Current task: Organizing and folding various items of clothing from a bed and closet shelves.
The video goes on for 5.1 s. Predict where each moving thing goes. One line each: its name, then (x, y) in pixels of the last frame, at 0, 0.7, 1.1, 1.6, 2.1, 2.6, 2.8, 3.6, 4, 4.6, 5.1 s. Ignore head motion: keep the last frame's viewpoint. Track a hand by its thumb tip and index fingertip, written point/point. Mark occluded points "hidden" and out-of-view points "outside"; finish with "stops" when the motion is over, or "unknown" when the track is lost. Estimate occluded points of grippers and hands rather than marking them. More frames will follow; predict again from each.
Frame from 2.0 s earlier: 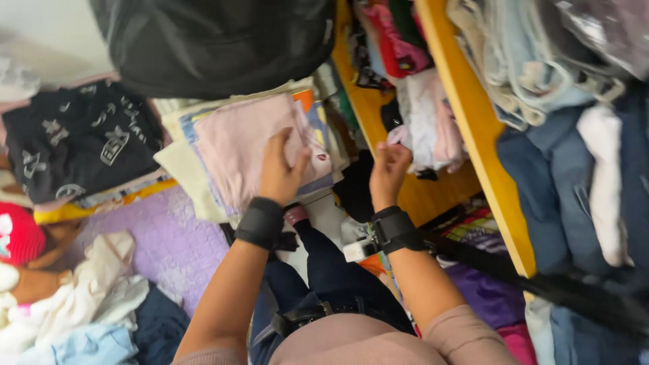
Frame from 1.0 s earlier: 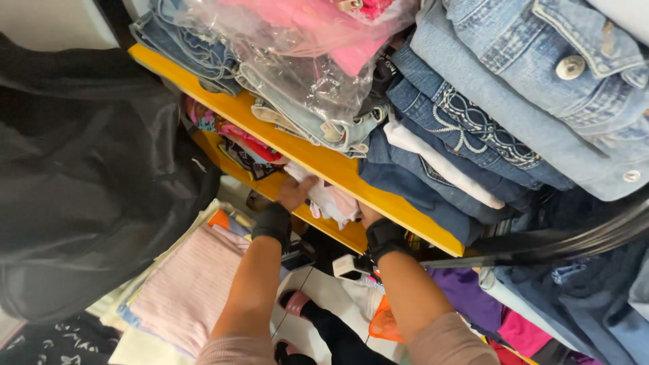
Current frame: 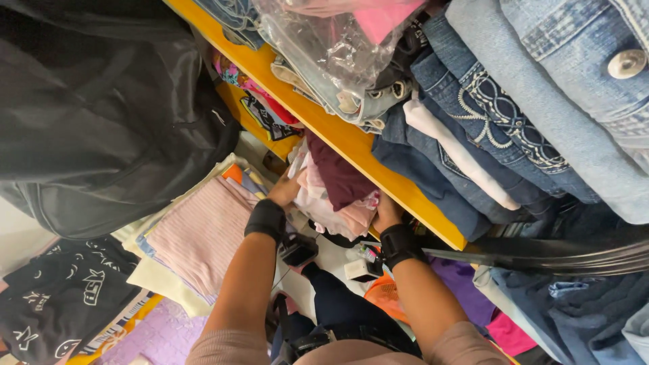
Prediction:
stack of pink and white clothes with maroon top: (335, 186) (157, 234) outside outside stops
stack of colorful clothes with pale green top: (256, 99) (256, 99) (256, 99) (256, 99) (256, 99) (256, 99) (256, 99) (218, 86) (234, 107) (210, 126) (224, 134)
left hand: (305, 167)/(305, 160) (123, 324)/(109, 299) outside outside (123, 282)/(104, 280) (198, 110)/(201, 115) (228, 92)/(229, 104) (264, 107)/(258, 90) (280, 142)/(277, 142) (230, 193)/(231, 183) (178, 133)/(167, 126)
right hand: (381, 182)/(372, 176) (210, 267)/(190, 241) outside/(39, 348) (148, 345)/(128, 315) (156, 228)/(161, 202) (290, 84)/(295, 85) (295, 83)/(304, 74) (293, 107)/(305, 90) (307, 105)/(315, 97) (289, 130)/(291, 123) (287, 137)/(289, 135)

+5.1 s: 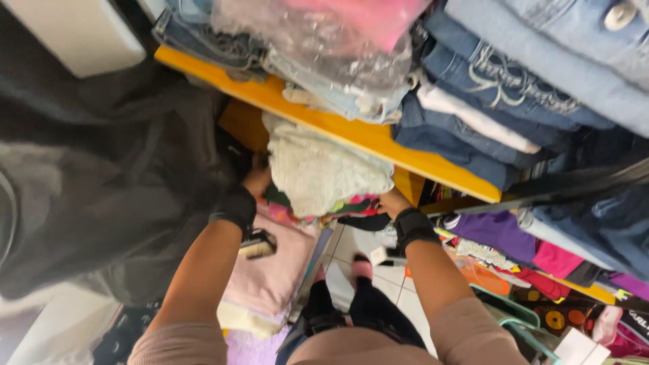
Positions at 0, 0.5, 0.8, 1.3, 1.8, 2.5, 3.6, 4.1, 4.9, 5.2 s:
stack of colorful clothes with pale green top: (324, 174) (327, 189) (331, 195) (300, 190) (214, 284) outside outside stops
left hand: (273, 161)/(261, 152) (284, 166)/(289, 165) (288, 181)/(297, 182) (253, 228)/(263, 218) outside outside outside outside outside outside
right hand: (371, 178)/(368, 173) (379, 180)/(374, 174) (382, 188)/(373, 183) (354, 208)/(343, 203) (255, 313)/(245, 303) outside outside outside outside outside

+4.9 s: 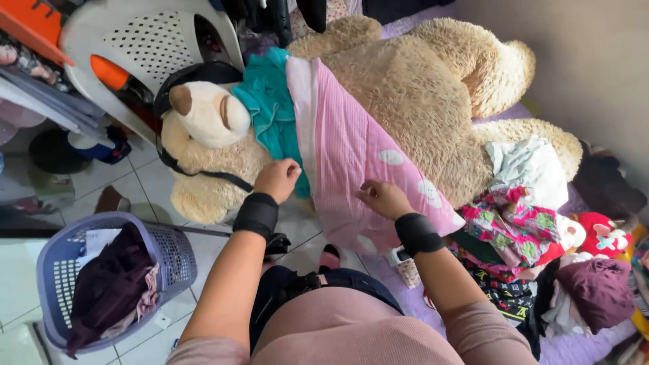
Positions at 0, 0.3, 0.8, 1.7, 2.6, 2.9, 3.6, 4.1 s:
pink cloud-print blanket: (365, 162) (365, 162) (367, 153) (378, 168) (406, 175) (441, 213) (524, 315) outside
left hand: (299, 169)/(295, 169) (296, 113)/(308, 102) (323, 85)/(330, 87) (335, 93)/(344, 96) (428, 205)/(469, 178) (387, 182)/(404, 169) (423, 281)/(439, 276) (419, 285)/(429, 279)
right hand: (358, 194)/(365, 189) (346, 176)/(352, 174) (313, 146)/(346, 127) (420, 224)/(429, 229) (514, 200)/(533, 194) (572, 240)/(587, 239) outside outside

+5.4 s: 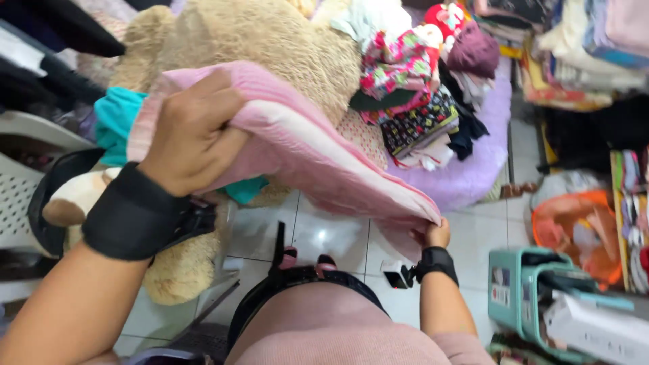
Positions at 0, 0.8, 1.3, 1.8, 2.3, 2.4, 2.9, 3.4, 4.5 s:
pink cloud-print blanket: (299, 142) (28, 192) (36, 159) (42, 143) (46, 139) (29, 154) (57, 187) (68, 174) (68, 174)
left hand: (240, 122)/(238, 116) outside (92, 312)/(49, 302) (51, 282)/outside outside outside outside (99, 258)/(64, 242) outside
right hand: (436, 213)/(433, 209) outside (191, 190)/(155, 161) (228, 145)/(195, 101) (239, 123)/(216, 83) (241, 113)/(218, 86) (271, 166)/(239, 150) (189, 171)/(165, 148) outside

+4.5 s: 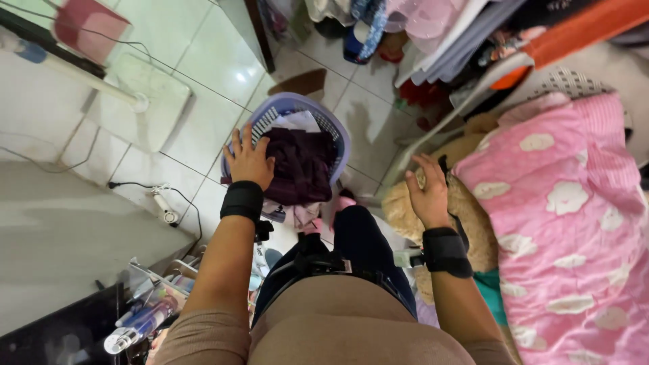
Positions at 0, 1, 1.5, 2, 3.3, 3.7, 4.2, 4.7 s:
purple laundry basket with clothes: (289, 157) (257, 197) (271, 214) (249, 248) (202, 355) stops
left hand: (274, 161)/(268, 140) (273, 175)/(265, 157) (286, 173)/(274, 159) (259, 194)/(241, 187) (220, 303)/(206, 297) (229, 298)/(220, 288) (324, 296)/(329, 287) outside
right hand: (410, 174)/(415, 157) (343, 166)/(346, 137) (349, 146)/(343, 119) (311, 137)/(296, 112) (263, 245)/(261, 227) (287, 268)/(285, 250) (347, 360)/(350, 353) outside

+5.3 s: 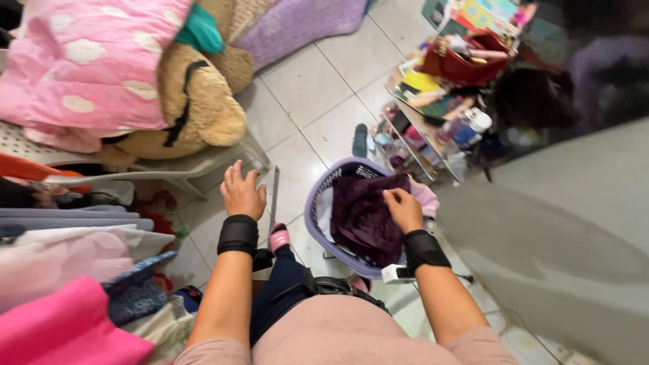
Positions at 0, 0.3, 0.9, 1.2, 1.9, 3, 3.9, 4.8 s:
left hand: (264, 186)/(258, 172) (248, 199)/(238, 180) (194, 221)/(179, 203) (205, 178)/(192, 158) (291, 35)/(280, 16) outside outside outside
right hand: (384, 192)/(387, 194) (376, 204)/(380, 206) (337, 186)/(342, 189) (340, 151)/(345, 156) (380, 9)/(382, 17) outside outside outside

